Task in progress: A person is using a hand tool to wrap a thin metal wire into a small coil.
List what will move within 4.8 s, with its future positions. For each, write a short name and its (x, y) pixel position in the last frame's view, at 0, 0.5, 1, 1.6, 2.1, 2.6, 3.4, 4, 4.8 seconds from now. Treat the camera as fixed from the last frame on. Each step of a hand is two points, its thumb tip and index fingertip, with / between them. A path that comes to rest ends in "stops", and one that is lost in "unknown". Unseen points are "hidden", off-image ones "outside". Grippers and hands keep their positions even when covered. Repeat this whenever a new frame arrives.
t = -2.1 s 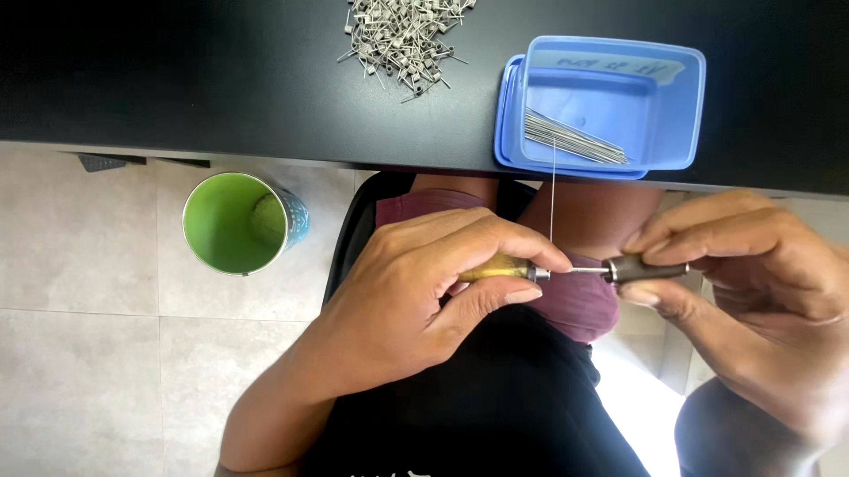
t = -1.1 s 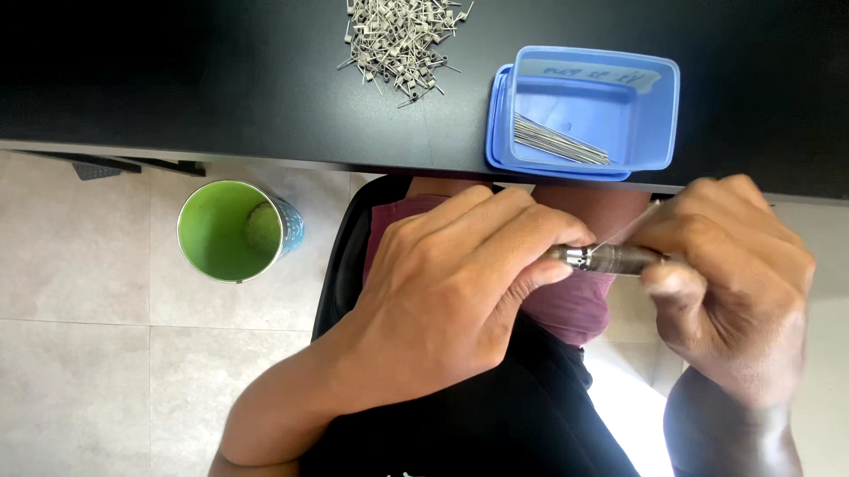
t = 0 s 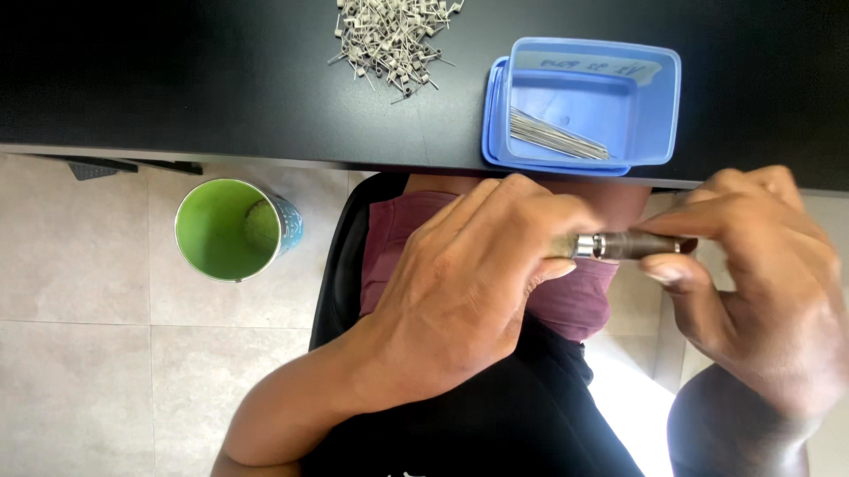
yellow-handled mandrel tool: (550, 246) (534, 239) (548, 238) (292, 97) (426, 214) (500, 278) (536, 327) (500, 235) (548, 239)
thin metal wire: hidden hidden hidden hidden hidden (621, 255) (590, 299) (538, 146) (594, 232)
left hand: (563, 245)/(585, 229) (543, 225)/(607, 233) (579, 260)/(564, 231) (355, 49)/(292, 69) (456, 206)/(439, 188) (531, 295)/(550, 280) (551, 340)/(587, 333) (529, 245)/(552, 225) (572, 239)/(580, 216)
right hand: (654, 269)/(647, 230) (677, 260)/(660, 272) (643, 266)/(639, 257) (618, 120)/(592, 120) (585, 145)/(607, 138) (631, 260)/(642, 264) (591, 290)/(603, 313) (637, 273)/(665, 202) (684, 233)/(657, 243)

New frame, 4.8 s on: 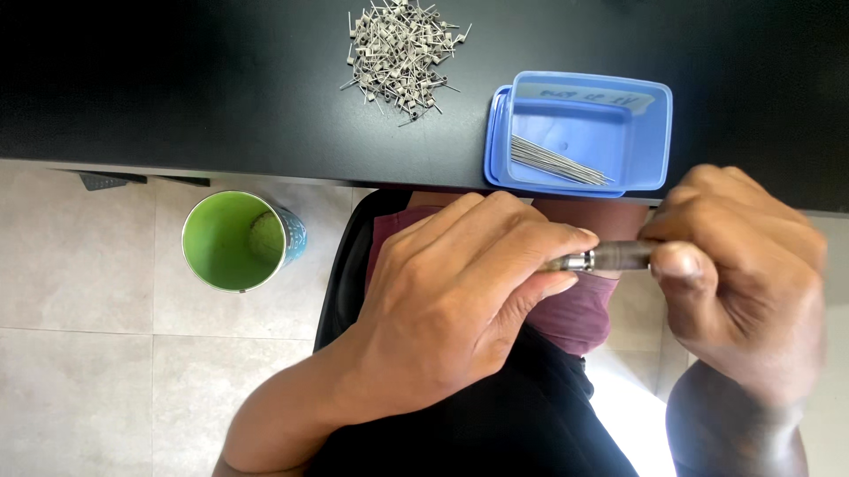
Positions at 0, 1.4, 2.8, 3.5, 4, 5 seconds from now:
yellow-handled mandrel tool: (547, 264) (527, 247) (439, 195) (439, 240) (511, 295) (555, 366)
dark brown winding tool: (626, 256) (625, 254) (675, 194) hidden hidden hidden
thin metal wire: (588, 260) (588, 278) hidden (455, 86) stops
left hand: (568, 265)/(577, 243) (545, 243)/(596, 235) (470, 169)/(444, 171) (464, 215)/(437, 217) (538, 313)/(554, 298) (581, 385)/(613, 380)
right hand: (672, 260)/(650, 267) (668, 253)/(649, 283) (665, 217)/(671, 188) (585, 168)/(601, 158) (628, 256)/(645, 258) (638, 340)/(618, 327)

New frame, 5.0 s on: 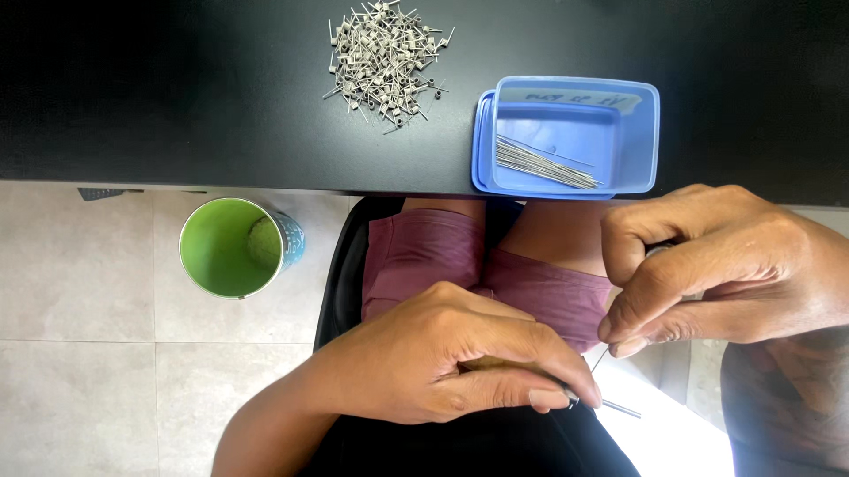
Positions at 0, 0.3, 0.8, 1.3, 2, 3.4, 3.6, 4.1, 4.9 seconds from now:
yellow-handled mandrel tool: (537, 383) (531, 341) (490, 288) (500, 296) (529, 291) (508, 262) (537, 272) (533, 269) (297, 155)
dark brown winding tool: hidden hidden (646, 280) (609, 286) (610, 280) (613, 266) (617, 268) (621, 266) hidden
thin metal wire: (601, 358) (574, 303) (530, 216) (536, 235) (564, 284) (569, 270) (573, 270) (578, 270) hidden
left hand: (562, 404)/(596, 396) (548, 350)/(581, 342) (519, 307)/(543, 281) (529, 320)/(548, 270) (533, 285)/(556, 275) (528, 262)/(569, 244) (540, 274)/(557, 254) (548, 273)/(555, 254) (321, 93)/(275, 140)
right hand: (622, 353)/(602, 339) (652, 333)/(652, 205) (638, 306)/(688, 264) (626, 316)/(646, 280) (628, 311)/(625, 279) (604, 317)/(645, 229) (631, 295)/(631, 254) (605, 292)/(617, 260) (572, 165)/(597, 143)

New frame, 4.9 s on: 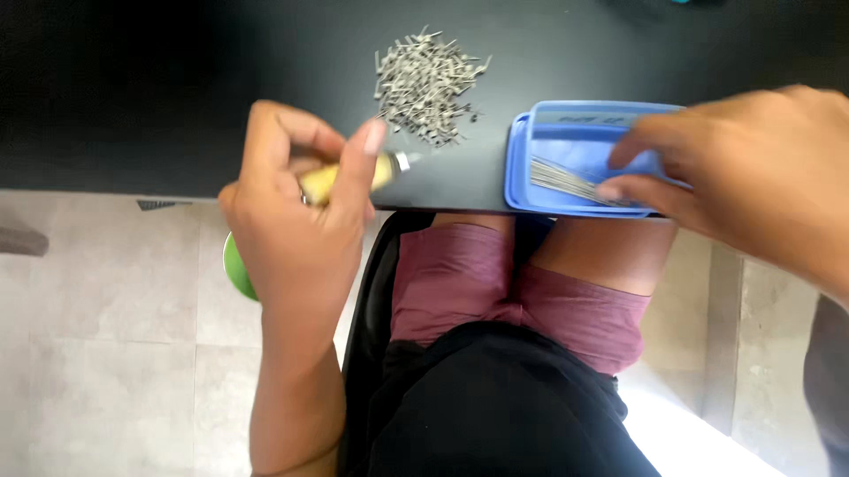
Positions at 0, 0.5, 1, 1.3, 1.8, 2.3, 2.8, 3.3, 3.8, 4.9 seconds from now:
yellow-handled mandrel tool: (353, 176) (489, 281) (522, 334) (531, 355) (532, 360) (502, 297) (521, 301) (549, 305) (568, 295) (538, 278)
dark brown winding tool: hidden hidden hidden hidden hidden (694, 307) (640, 297) (643, 294) (646, 292) (644, 281)
thin metal wire: hidden hidden (620, 342) (615, 331) (612, 333) (543, 229) (556, 239) (594, 339) (600, 293) (599, 284)
left hand: (376, 121)/(335, 163) (511, 275)/(500, 269) (551, 350)/(567, 340) (564, 370)/(569, 359) (566, 388)/(575, 366) (527, 311)/(552, 296) (547, 314)/(568, 282) (572, 316)/(581, 284) (571, 288)/(601, 272) (549, 275)/(599, 259)
right hand: (606, 184)/(631, 163) (616, 186)/(628, 180) (633, 329)/(654, 331) (607, 341)/(619, 362) (599, 355)/(603, 371) (669, 326)/(658, 297) (624, 361)/(678, 294) (661, 317)/(667, 279) (677, 314)/(669, 288) (634, 333)/(673, 234)

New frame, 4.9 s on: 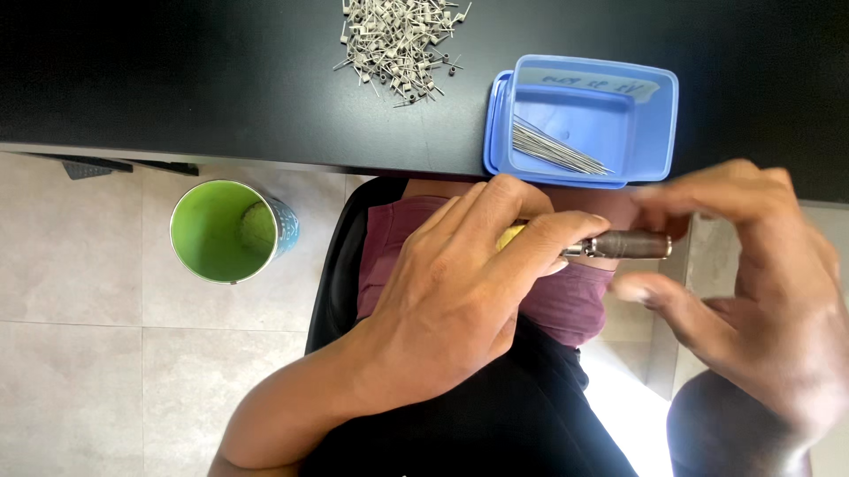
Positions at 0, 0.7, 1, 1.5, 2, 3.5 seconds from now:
yellow-handled mandrel tool: (524, 240) (553, 244) (531, 237) (290, 113) (417, 235) (548, 358)
dark brown winding tool: (629, 245) (633, 245) (635, 250) (726, 152) hidden hidden
left hand: (534, 238)/(590, 218) (562, 241)/(576, 228) (579, 263)/(545, 207) (345, 57)/(284, 69) (446, 213)/(418, 201) (564, 375)/(600, 368)
right hand: (617, 298)/(660, 196) (612, 274)/(631, 232) (635, 260)/(613, 273) (635, 144)/(607, 153) (581, 154)/(600, 153) (608, 326)/(604, 330)

